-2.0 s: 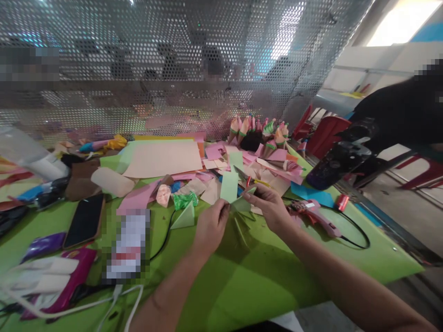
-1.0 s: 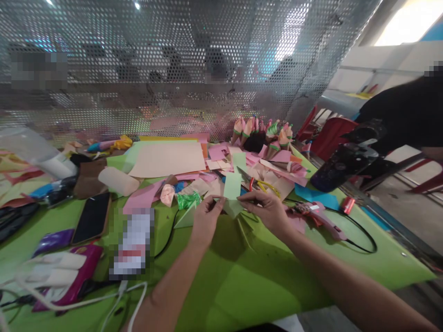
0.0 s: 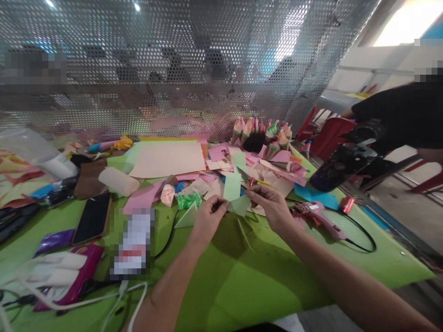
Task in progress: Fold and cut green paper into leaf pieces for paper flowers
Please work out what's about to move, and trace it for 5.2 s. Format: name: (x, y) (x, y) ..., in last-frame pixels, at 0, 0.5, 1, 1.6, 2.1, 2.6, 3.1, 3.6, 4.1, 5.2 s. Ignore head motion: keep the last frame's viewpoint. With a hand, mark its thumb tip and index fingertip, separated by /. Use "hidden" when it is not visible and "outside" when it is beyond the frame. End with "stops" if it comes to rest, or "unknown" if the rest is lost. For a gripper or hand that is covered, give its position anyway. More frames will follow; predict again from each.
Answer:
red and yellow handled scissors: (253, 182) (253, 182) (255, 184) (268, 181) (254, 191) (247, 203) (244, 208) stops
folded green paper stack: (239, 205) (230, 197) (221, 192) (219, 191) (214, 190) stops
left hand: (230, 204)/(229, 208) (224, 198)/(224, 200) (219, 195)/(218, 190) (218, 195)/(217, 194) (214, 194)/(213, 194) (209, 194)/(210, 195) stops
right hand: (247, 192)/(247, 195) (250, 189)/(245, 187) (261, 193)/(256, 182) (268, 188)/(261, 174) (257, 199)/(244, 181) (245, 216)/(236, 198) (241, 221)/(232, 205) (240, 220)/(233, 206) stops

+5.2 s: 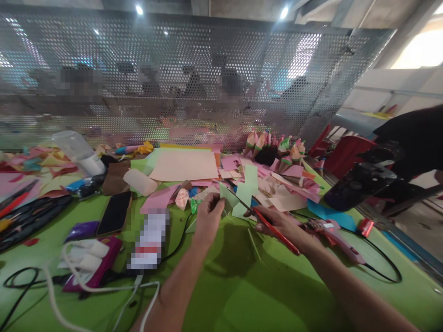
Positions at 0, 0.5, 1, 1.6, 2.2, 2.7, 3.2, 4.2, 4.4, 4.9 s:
red and yellow handled scissors: (259, 215) (258, 215) (258, 215) (259, 216) (259, 216) (259, 216) (258, 215) (258, 216) (258, 217) (265, 206)
folded green paper stack: (228, 196) (227, 196) (227, 196) (233, 204) stops
left hand: (226, 200)/(225, 202) (224, 200)/(224, 204) (223, 200)/(223, 205) (230, 204)/(229, 207) (232, 205)/(230, 208) (235, 207)/(231, 209) stops
right hand: (251, 225)/(244, 217) (250, 225)/(245, 218) (249, 225)/(246, 219) (249, 226)/(247, 217) (250, 228)/(247, 219) (248, 226)/(247, 222) (247, 223)/(248, 221) (248, 225)/(248, 223) (247, 225)/(247, 222) (254, 213)/(251, 210)

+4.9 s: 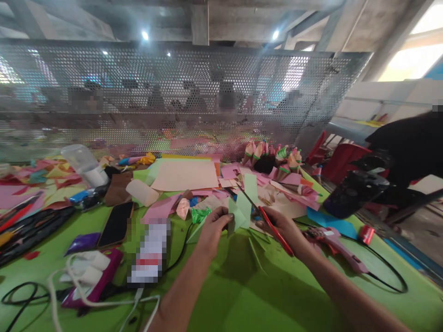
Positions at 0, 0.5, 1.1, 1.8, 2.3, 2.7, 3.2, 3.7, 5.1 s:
red and yellow handled scissors: (264, 215) (267, 203) stops
folded green paper stack: (236, 215) (235, 212) (236, 211) (254, 223) (255, 217) (254, 217) (255, 223) (256, 219) (253, 220)
folded green paper triangle: (195, 233) (195, 233) (195, 233) (195, 233) (195, 233) (195, 233) (195, 233) (202, 228) (240, 216)
left hand: (235, 217)/(229, 219) (235, 213)/(232, 215) (240, 218)/(238, 212) (252, 226)/(250, 225) (252, 222)/(253, 225) (251, 223)/(252, 222) (243, 221)/(250, 222) (205, 233)/(204, 223) (242, 219)/(241, 225)
right hand: (254, 221)/(252, 219) (272, 211)/(266, 197) (270, 210)/(263, 202) (254, 219)/(256, 221) (257, 218)/(253, 210) (255, 217)/(250, 208) (255, 220)/(255, 219) (259, 217)/(258, 214) (254, 223)/(253, 221)

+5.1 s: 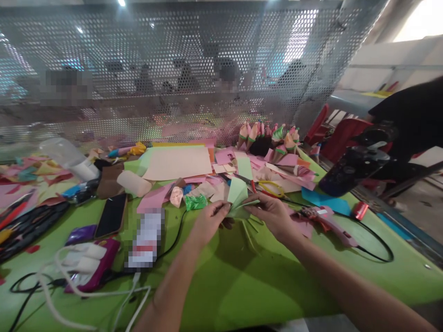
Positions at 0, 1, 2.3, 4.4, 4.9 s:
folded green paper stack: (244, 205) (245, 204) (237, 204) (206, 185) (209, 186)
thin green paper offcuts: (249, 234) (249, 234) (249, 234) (227, 217) (267, 233)
left hand: (232, 205)/(233, 210) (233, 212)/(239, 210) (231, 205)/(231, 213) (204, 190)/(201, 200) (206, 191)/(204, 201)
right hand: (245, 208)/(245, 206) (246, 204)/(251, 188) (236, 219)/(246, 219) (228, 210)/(220, 209) (265, 233)/(268, 239)

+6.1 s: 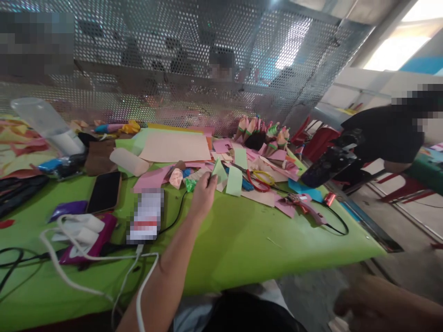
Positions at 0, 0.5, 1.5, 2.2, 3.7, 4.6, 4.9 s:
folded green paper stack: (219, 172) (235, 180) (241, 186) (241, 192) (231, 181) (227, 210) (226, 210)
wide light green paper strip: (235, 181) (235, 181) (235, 181) (235, 181) (235, 181) (256, 170) (260, 167)
left hand: (217, 177)/(213, 186) (231, 189)/(229, 195) (231, 188)/(228, 199) (232, 189)/(232, 192) (220, 184)/(222, 173) (223, 204)/(227, 201) (222, 207)/(224, 200)

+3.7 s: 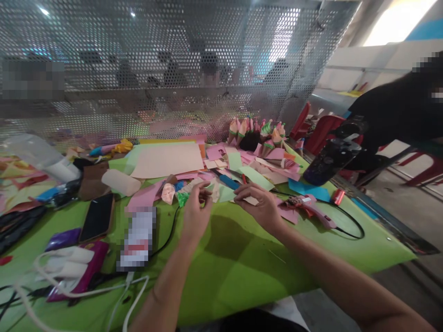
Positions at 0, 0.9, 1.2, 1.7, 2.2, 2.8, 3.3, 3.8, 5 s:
folded green paper stack: (223, 193) (223, 222) (223, 222) (224, 224) (225, 228) stops
wide light green paper strip: (256, 178) (254, 175) (257, 171) (234, 165) (228, 162) stops
left hand: (211, 197)/(212, 185) (219, 217)/(224, 212) (218, 220)/(220, 211) (220, 223)/(222, 212) (221, 230)/(224, 215) (223, 230)/(225, 216) (224, 230)/(226, 215) (222, 228)/(226, 214) (223, 224)/(232, 212)
right hand: (235, 199)/(235, 203) (251, 184)/(252, 175) (267, 179)/(262, 174) (237, 166)/(230, 159) (210, 175)/(207, 172) (212, 174)/(208, 172) (245, 176)/(242, 176) (253, 171)/(250, 171) (251, 168)/(252, 167)

